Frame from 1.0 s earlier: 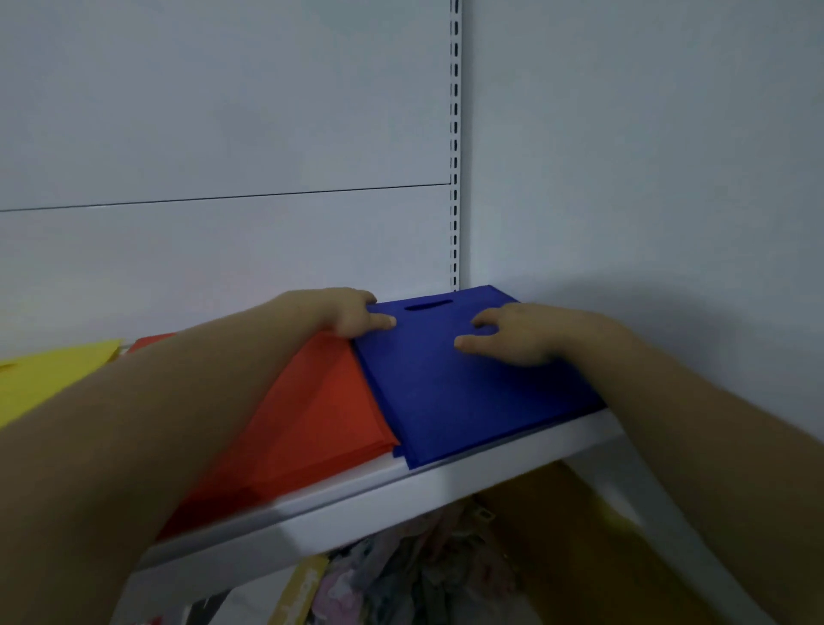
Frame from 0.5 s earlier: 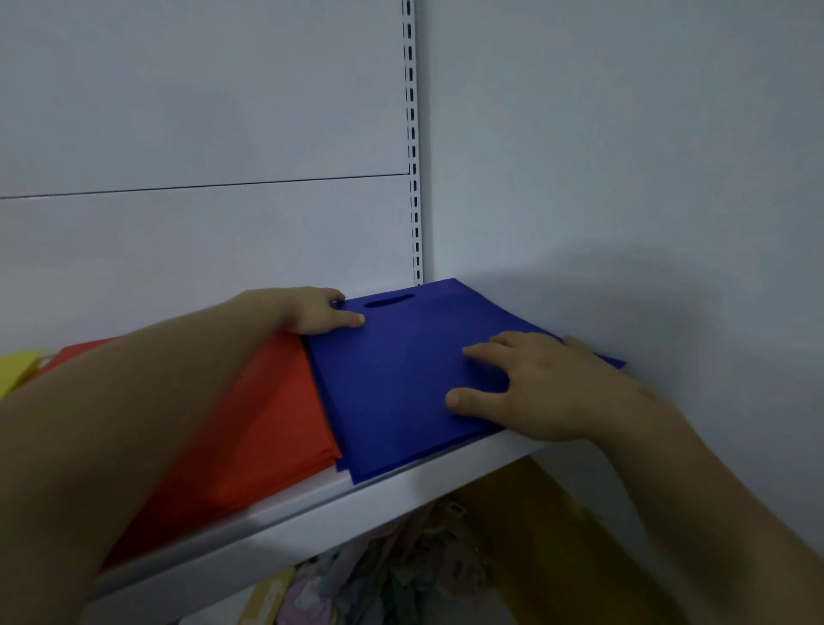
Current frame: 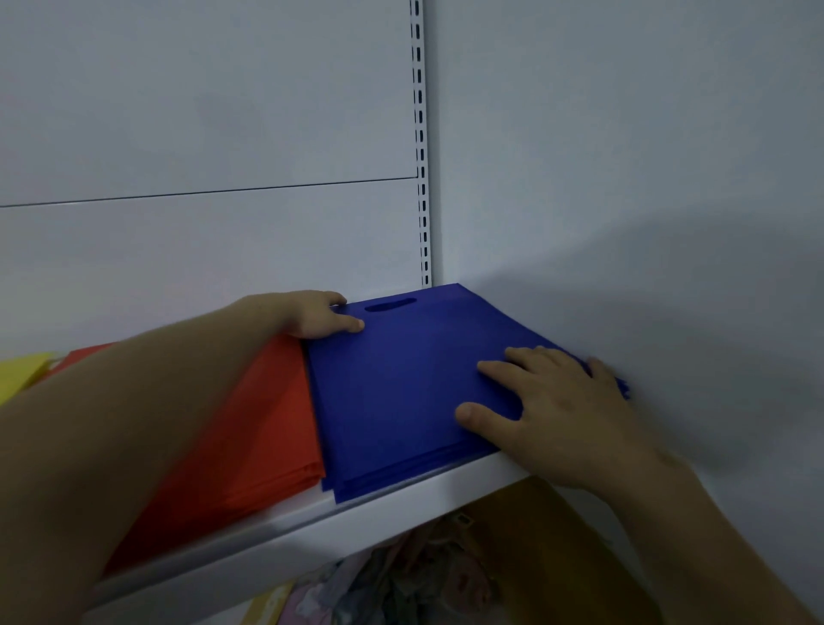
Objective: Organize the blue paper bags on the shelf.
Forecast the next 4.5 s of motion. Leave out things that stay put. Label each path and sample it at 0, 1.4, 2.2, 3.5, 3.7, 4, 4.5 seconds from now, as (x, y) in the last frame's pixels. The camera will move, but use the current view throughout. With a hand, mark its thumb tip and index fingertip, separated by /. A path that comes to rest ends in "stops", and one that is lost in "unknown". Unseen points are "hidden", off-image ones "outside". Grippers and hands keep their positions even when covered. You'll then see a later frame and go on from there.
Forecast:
stack of blue bags: (427, 380) (423, 377) (423, 373) (412, 363) (416, 363) stops
left hand: (363, 321)/(342, 301) (372, 319)/(346, 298) (373, 345)/(348, 309) (344, 370)/(310, 339) (424, 429)/(378, 361) (438, 461)/(392, 381) (432, 451)/(400, 388)
right hand: (467, 407)/(471, 351) (454, 392)/(471, 350) (401, 314)/(425, 287) (399, 328)/(417, 310) (390, 312)/(411, 291) (386, 323)/(405, 303) (383, 325)/(404, 303)

